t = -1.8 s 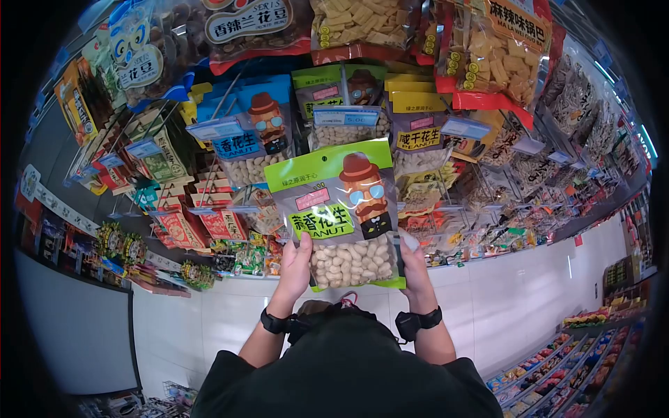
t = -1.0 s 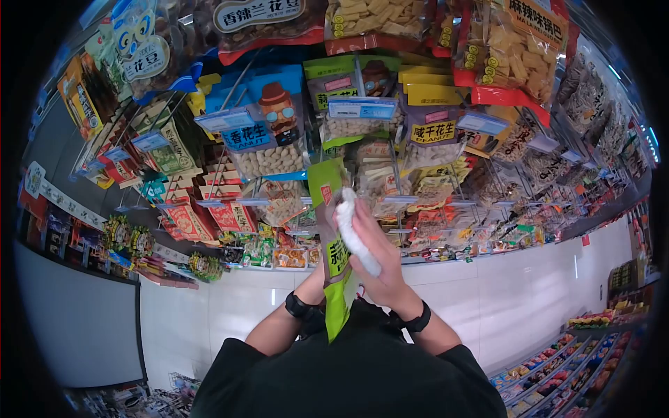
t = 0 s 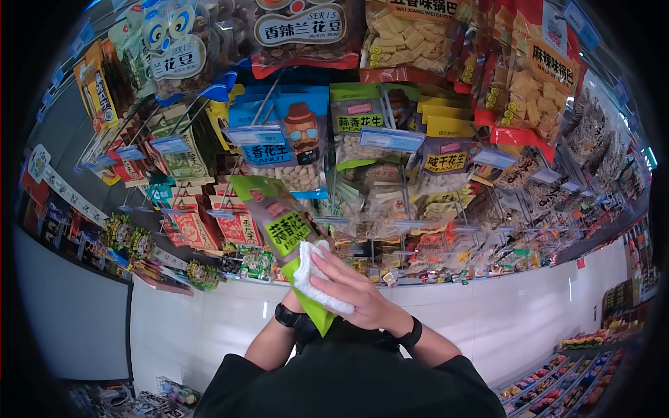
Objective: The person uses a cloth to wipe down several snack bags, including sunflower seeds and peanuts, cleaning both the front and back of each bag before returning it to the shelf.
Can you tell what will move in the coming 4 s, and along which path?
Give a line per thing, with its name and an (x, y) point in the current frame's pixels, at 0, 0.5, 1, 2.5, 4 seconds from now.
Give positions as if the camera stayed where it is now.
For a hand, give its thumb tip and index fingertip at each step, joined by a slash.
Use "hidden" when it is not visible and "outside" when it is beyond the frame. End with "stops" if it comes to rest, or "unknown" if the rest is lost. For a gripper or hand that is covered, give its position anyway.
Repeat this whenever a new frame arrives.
green peanut bag: (287, 240) (334, 251) (413, 209) (383, 153) (365, 131)
yellow peanut bag: (445, 164) (445, 164) (445, 164) (445, 164) (479, 199)
white cloth: (317, 276) (366, 270) (408, 282) (390, 241) (473, 280)
left hand: (305, 249)/(322, 237) (321, 239)/(325, 228) (378, 198)/(360, 159) (388, 144)/(388, 110) (460, 209)/(454, 198)
right hand: (327, 304)/(313, 276) (343, 295)/(356, 255) (414, 261)/(416, 251) (387, 238)/(392, 222) (473, 273)/(476, 266)

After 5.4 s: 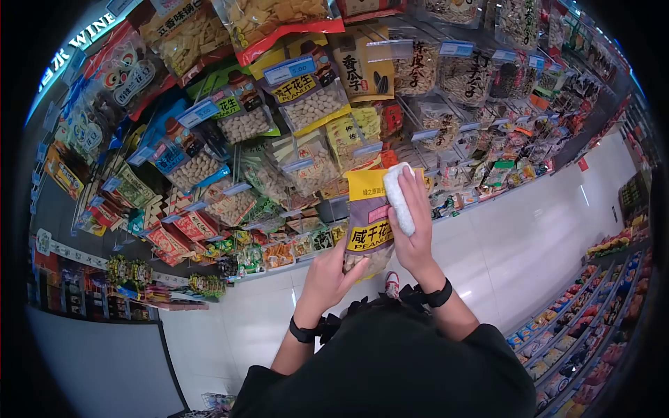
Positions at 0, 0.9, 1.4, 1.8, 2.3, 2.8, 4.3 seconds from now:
yellow peanut bag: (374, 222) (362, 217) (316, 215) (351, 220) (310, 212) (337, 224) (367, 241)
white cloth: (398, 199) (385, 227) (413, 227) (412, 242) (360, 278) (373, 253) (367, 262)
left hand: (365, 261)/(352, 235) (344, 248)/(343, 233) (285, 244)/(285, 229) (322, 244)/(309, 227) (303, 255)/(339, 234) (322, 257)/(343, 242) (337, 264)/(345, 249)
right hand: (388, 214)/(395, 181) (388, 248)/(382, 216) (407, 241)/(405, 221) (398, 243)/(391, 233) (364, 293)/(350, 282) (370, 272)/(360, 249) (364, 283)/(348, 263)

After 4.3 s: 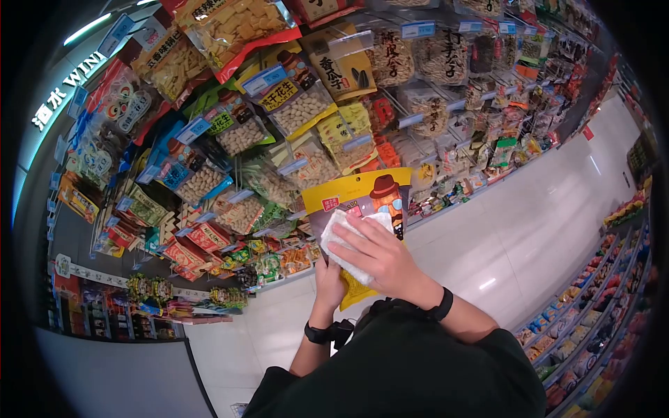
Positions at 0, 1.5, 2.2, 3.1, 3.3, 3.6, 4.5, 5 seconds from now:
yellow peanut bag: (358, 225) (355, 120) (327, 106) (299, 117) (295, 110) (296, 101) stops
white cloth: (353, 242) (402, 166) (366, 146) (338, 157) (350, 153) (369, 132) (378, 139) (400, 137)
left hand: (331, 250)/(340, 236) (306, 120)/(302, 107) (283, 98)/(264, 83) (312, 100)/(290, 89) (308, 103)/(290, 90) (335, 116)/(322, 103) (379, 142)/(377, 132) (390, 147)/(386, 140)
right hand: (355, 264)/(334, 244) (393, 145)/(386, 139) (357, 130)/(353, 126) (328, 154)/(328, 151) (341, 151)/(343, 144) (363, 125)/(366, 120) (381, 142)/(385, 120) (410, 133)/(415, 127)

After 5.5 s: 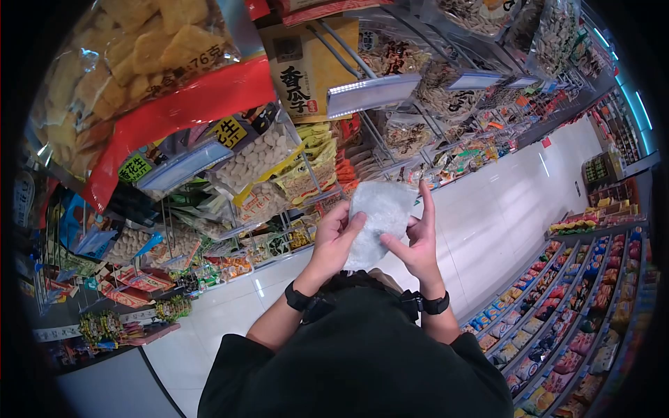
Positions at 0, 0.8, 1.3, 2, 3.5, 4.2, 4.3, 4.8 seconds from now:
yellow sunflower seed bag: (311, 73) (311, 73) (311, 73) (311, 73) (342, 102) (371, 206) (356, 233) (366, 331)
white cloth: (376, 222) (356, 220) (336, 226) (376, 170) (424, 141) (450, 224) (438, 222) (360, 330)
left hand: (365, 216)/(369, 207) (349, 230)/(336, 191) (329, 234)/(319, 206) (321, 176)/(303, 149) (355, 159)/(330, 141) (376, 251)/(350, 222) (363, 269)/(338, 246) (363, 345)/(344, 324)
right hand: (386, 234)/(408, 187) (364, 226)/(366, 215) (341, 240)/(350, 206) (382, 165)/(378, 148) (405, 121)/(406, 111) (437, 202)/(430, 192) (442, 189)/(436, 184) (376, 331)/(360, 333)

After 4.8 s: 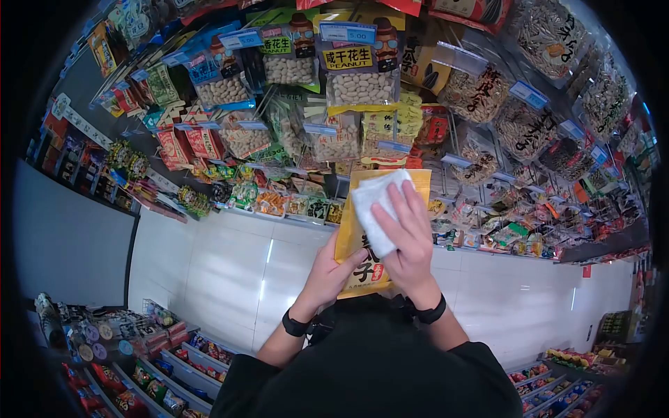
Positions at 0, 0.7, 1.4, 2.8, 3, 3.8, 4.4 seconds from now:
yellow sunflower seed bag: (376, 232) (347, 202) (378, 215) (457, 241) (397, 197) (409, 220) (418, 234)
white cloth: (378, 209) (439, 228) (487, 218) (495, 224) (426, 280) (429, 252) (461, 199)
left hand: (363, 252)/(358, 227) (323, 226)/(321, 210) (357, 242)/(352, 224) (433, 222)/(435, 203) (415, 246)/(429, 222) (413, 260)/(413, 221) (409, 229)/(416, 224)
right hand: (387, 229)/(379, 203) (447, 242)/(448, 221) (493, 230)/(496, 215) (476, 230)/(477, 187) (430, 303)/(426, 289) (433, 270)/(429, 247) (465, 218)/(459, 188)

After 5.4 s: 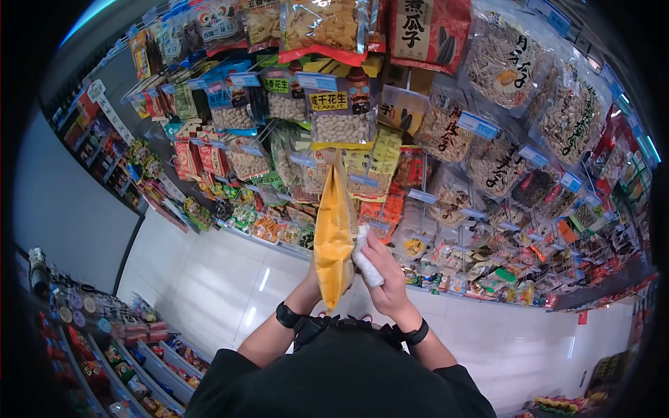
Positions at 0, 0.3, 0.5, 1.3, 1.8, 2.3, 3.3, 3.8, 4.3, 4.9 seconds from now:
yellow sunflower seed bag: (336, 235) (359, 241) (359, 227) (351, 229) (345, 217) (373, 215) (426, 165) (423, 160) (421, 152) (413, 126)
white cloth: (366, 256) (384, 233) (388, 232) (409, 238) (400, 251) (424, 234) (414, 225) (411, 216) (408, 204) hidden
left hand: (335, 245)/(353, 240) (340, 248)/(363, 233) (372, 258)/(363, 234) (355, 256)/(343, 235) (352, 238)/(332, 219) (389, 235)/(365, 215) (421, 180)/(428, 155) (390, 134)/(393, 124) (409, 143)/(409, 127) (419, 151)/(423, 130)
right hand: (362, 272)/(356, 250) (372, 252)/(381, 222) (379, 249)/(389, 221) (401, 243)/(396, 230) (398, 268)/(402, 240) (401, 262)/(416, 232) (425, 203)/(425, 194) (425, 197)/(423, 187) (420, 182)/(418, 176) (404, 167)/(408, 158)

